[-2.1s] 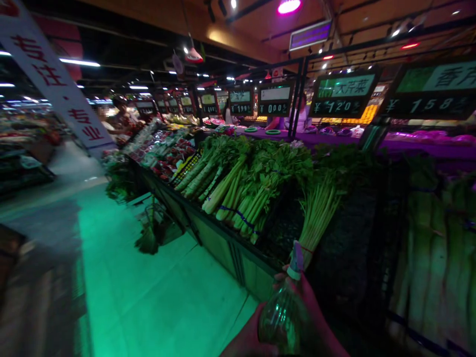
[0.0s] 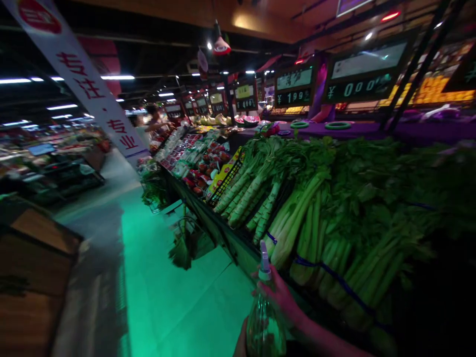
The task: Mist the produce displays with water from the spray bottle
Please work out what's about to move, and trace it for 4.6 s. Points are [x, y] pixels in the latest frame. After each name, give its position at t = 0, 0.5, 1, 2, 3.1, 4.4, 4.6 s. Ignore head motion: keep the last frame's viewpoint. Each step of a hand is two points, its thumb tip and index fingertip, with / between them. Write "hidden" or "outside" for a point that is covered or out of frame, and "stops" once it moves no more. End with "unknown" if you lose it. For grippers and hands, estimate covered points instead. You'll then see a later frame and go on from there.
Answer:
clear spray bottle: [265, 313] [311, 288] [329, 300] [217, 239] [225, 240] [190, 213] [201, 206]
left hand: [250, 337]/[261, 318] [297, 320]/[303, 280] [309, 326]/[323, 293] [204, 262]/[220, 242] [207, 253]/[229, 243] [180, 226]/[194, 218] [192, 218]/[202, 216]
right hand: [258, 282]/[257, 269] [322, 264]/[319, 253] [355, 282]/[360, 275] [220, 218]/[228, 217] [234, 222]/[243, 225] [190, 196]/[198, 198] [198, 191]/[204, 195]

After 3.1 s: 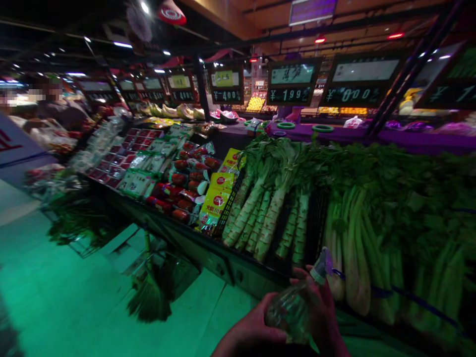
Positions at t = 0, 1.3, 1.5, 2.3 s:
clear spray bottle: [295, 302] [198, 264] [204, 243] [166, 232]
left hand: [283, 345]/[286, 298] [191, 298]/[199, 267] [196, 268]/[203, 254] [154, 256]/[168, 243]
right hand: [308, 274]/[308, 268] [194, 238]/[201, 234] [199, 222]/[203, 224] [159, 209]/[167, 210]

